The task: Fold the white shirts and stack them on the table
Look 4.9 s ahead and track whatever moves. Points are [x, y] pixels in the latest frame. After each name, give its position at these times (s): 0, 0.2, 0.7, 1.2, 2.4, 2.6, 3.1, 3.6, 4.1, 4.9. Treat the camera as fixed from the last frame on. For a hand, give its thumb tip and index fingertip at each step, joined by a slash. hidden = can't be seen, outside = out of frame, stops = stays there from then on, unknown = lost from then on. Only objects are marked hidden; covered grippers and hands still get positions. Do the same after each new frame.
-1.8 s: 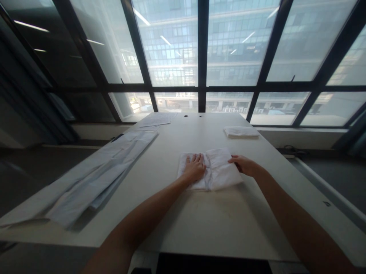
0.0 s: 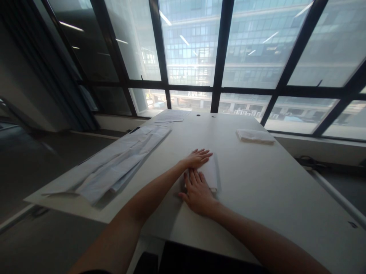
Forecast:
white shirt: [205, 171] [205, 170] [213, 169] [212, 170] [213, 169] [215, 168] [215, 168] [221, 166] [233, 163] [263, 123]
left hand: [209, 159]/[213, 153] [207, 156]/[210, 151] [202, 157]/[205, 151] [207, 159]/[207, 152] [201, 154]/[203, 150] [214, 165]/[218, 160] [190, 154]/[190, 150] [210, 174]/[215, 174] [224, 180]/[231, 177] [213, 166]/[217, 166]
right hand: [179, 194]/[186, 173] [178, 201]/[182, 180] [224, 162]/[218, 165] [216, 169]/[224, 162] [231, 166]/[231, 164] [214, 174]/[215, 163] [231, 197]/[229, 183] [217, 188]/[216, 187] [235, 170]/[236, 168] [268, 126]/[272, 123]

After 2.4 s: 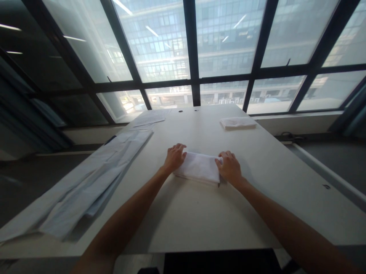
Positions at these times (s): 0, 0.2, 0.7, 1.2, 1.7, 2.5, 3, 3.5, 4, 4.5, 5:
white shirt: [198, 167] [200, 166] [200, 166] [205, 162] [216, 157] [242, 109] [237, 116] [236, 116] [235, 116] [238, 120] [238, 120]
left hand: [186, 153]/[187, 148] [200, 161]/[204, 155] [174, 155]/[175, 151] [197, 172]/[202, 171] [210, 175]/[217, 170] [199, 163]/[203, 162] [200, 163]/[204, 163] [201, 165]/[205, 164] [201, 167]/[206, 165] [202, 169]/[207, 166] [203, 170]/[207, 167]
right hand: [217, 158]/[217, 156] [201, 170]/[201, 158] [219, 190]/[217, 176] [203, 185]/[203, 184] [221, 161]/[222, 159] [247, 111]/[250, 108] [241, 120]/[242, 117] unknown

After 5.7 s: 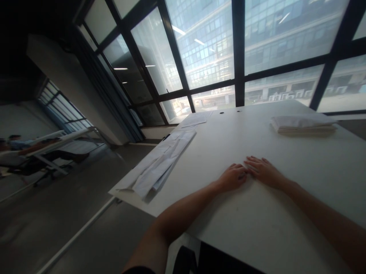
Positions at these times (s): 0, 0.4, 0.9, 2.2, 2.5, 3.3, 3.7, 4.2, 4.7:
white shirt: [160, 158] [160, 158] [159, 156] [231, 179] [233, 178] [244, 178] [246, 179] [246, 177] [239, 176]
left hand: [246, 177]/[251, 173] [201, 156]/[203, 151] [167, 157]/[167, 160] [233, 173]/[233, 161] [238, 169]/[239, 159] unknown
right hand: [249, 168]/[243, 163] [249, 169]/[244, 163] [249, 168]/[244, 163] [234, 166]/[229, 158] [238, 160]/[235, 162] [266, 154]/[264, 155] [254, 145]/[253, 140] [266, 136]/[268, 134] [255, 160]/[256, 153]

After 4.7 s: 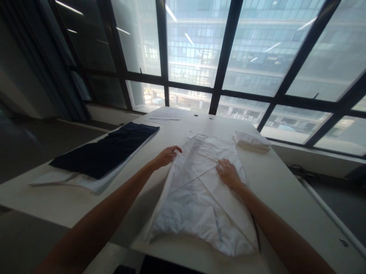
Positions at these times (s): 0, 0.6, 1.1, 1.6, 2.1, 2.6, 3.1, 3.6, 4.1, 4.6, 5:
white shirt: [203, 181] [196, 179] [198, 164] stops
left hand: [176, 155]/[181, 154] [173, 173]/[175, 165] [181, 160]/[182, 152] [200, 170]/[202, 169] [189, 171]/[192, 168] [189, 171]/[192, 168] [188, 170]/[191, 168] [187, 171]/[191, 169] [186, 172]/[191, 169] [185, 174]/[191, 168] [185, 174]/[190, 165]
right hand: [218, 167]/[219, 161] [216, 173]/[219, 165] [213, 161]/[217, 155] [213, 158]/[216, 152] [216, 160]/[216, 156] [217, 161]/[216, 156] [217, 161]/[216, 157] [217, 161]/[216, 157] [217, 161]/[217, 157] [211, 160]/[210, 157] [208, 163]/[208, 155]

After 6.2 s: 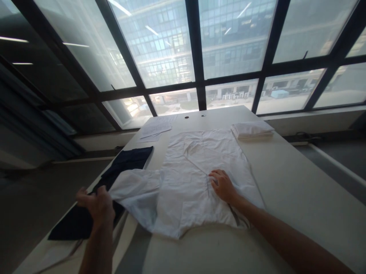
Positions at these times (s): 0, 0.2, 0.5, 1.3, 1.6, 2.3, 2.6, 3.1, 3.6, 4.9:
white shirt: [200, 175] [199, 176] [199, 175] [203, 174] [205, 175] stops
right hand: [212, 180]/[207, 176] [208, 186]/[205, 177] [208, 186]/[204, 177] [215, 173]/[218, 161] [264, 174]/[274, 166] [272, 162]/[267, 157] [310, 148]/[304, 143] [283, 143]/[282, 136] [226, 207]/[225, 204] [210, 177]/[207, 167]

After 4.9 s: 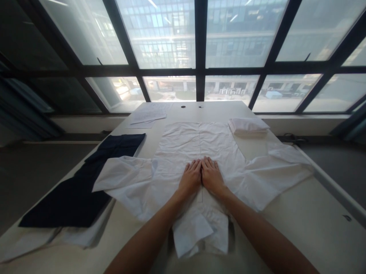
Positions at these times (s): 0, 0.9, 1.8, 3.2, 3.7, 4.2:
right hand: [204, 170]/[201, 160] [203, 169]/[201, 160] [203, 169]/[201, 160] [217, 162]/[221, 153] stops

